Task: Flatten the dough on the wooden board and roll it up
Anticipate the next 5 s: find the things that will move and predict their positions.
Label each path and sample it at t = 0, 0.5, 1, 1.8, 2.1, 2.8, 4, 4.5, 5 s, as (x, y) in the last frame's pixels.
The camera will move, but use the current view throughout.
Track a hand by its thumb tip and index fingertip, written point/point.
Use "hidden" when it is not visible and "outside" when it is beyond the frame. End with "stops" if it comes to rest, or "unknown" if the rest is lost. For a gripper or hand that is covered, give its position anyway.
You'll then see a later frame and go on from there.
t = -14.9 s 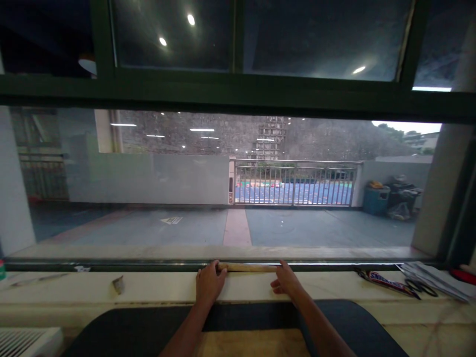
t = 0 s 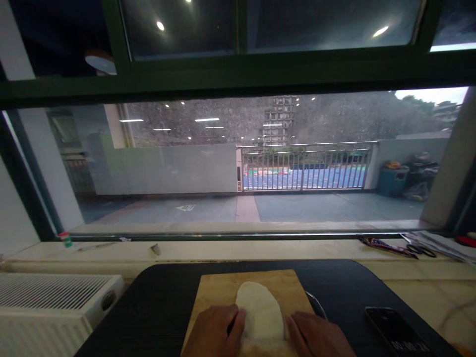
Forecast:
wooden rolling pin: (263, 347) (263, 346) (262, 344) (268, 346) (263, 343) (266, 340) (263, 334) (263, 331) (261, 316)

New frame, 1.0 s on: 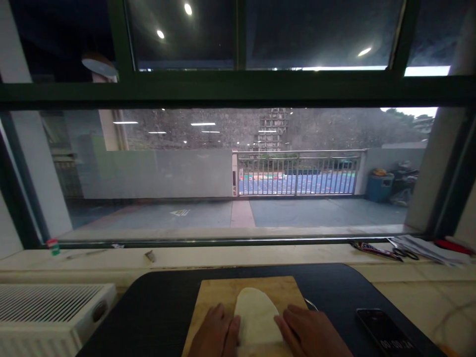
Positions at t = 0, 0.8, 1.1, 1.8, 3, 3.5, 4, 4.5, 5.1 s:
wooden rolling pin: (260, 350) (266, 352) (261, 349) (264, 346) (261, 339) (261, 337) (259, 321) (261, 334) (262, 333)
left hand: (232, 315)/(237, 332) (239, 334)/(240, 312) (234, 315)/(238, 330) (240, 318)/(244, 294) (232, 311)/(237, 292) (232, 321)/(238, 295) (230, 317)/(238, 294) (232, 313)/(241, 288) (237, 319)/(240, 295)
right hand: (278, 317)/(284, 334) (292, 327)/(286, 317) (283, 316)/(287, 333) (287, 323)/(282, 304) (284, 313)/(285, 326) (281, 309)/(277, 319) (277, 290)/(280, 305) (282, 308)/(280, 314) (281, 308)/(278, 318)

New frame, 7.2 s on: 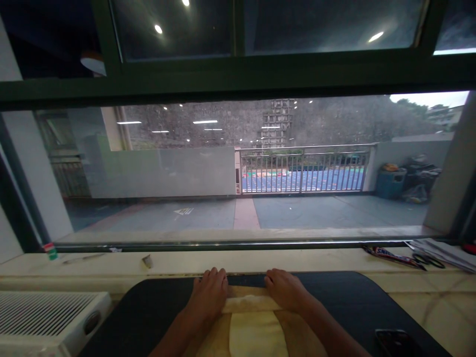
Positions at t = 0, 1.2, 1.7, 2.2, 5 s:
wooden rolling pin: (251, 303) (252, 322) (255, 346) (259, 353) outside
pale dough: (257, 332) (255, 336) (255, 336) (258, 345) outside
left hand: (222, 285)/(226, 280) (229, 315)/(236, 295) outside/(233, 335) (229, 354)/(234, 322) (214, 343)/(226, 316)
right hand: (265, 277)/(268, 283) (273, 304)/(265, 293) (285, 347)/(269, 317) (280, 332)/(274, 328) unknown

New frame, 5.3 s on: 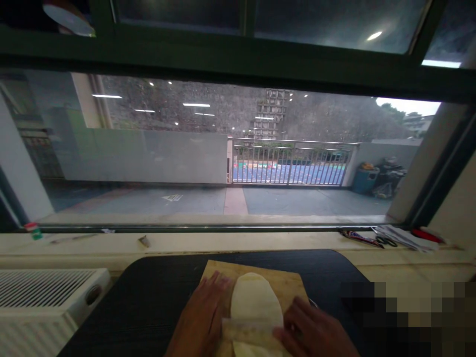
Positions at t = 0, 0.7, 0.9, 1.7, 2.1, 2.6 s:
wooden rolling pin: (251, 332) (252, 273) (250, 269) (243, 278) (246, 291) (260, 310)
pale dough: (257, 315) (255, 303) (254, 302) (251, 293) (254, 302) (257, 293)
wooden cutting board: (251, 313) (254, 298) (256, 298) (249, 288) (250, 295) (251, 290)
left hand: (217, 304)/(230, 283) (232, 265)/(235, 258) (230, 262)/(234, 257) (226, 263)/(231, 257) (226, 275)/(231, 262) (234, 288)/(241, 268)

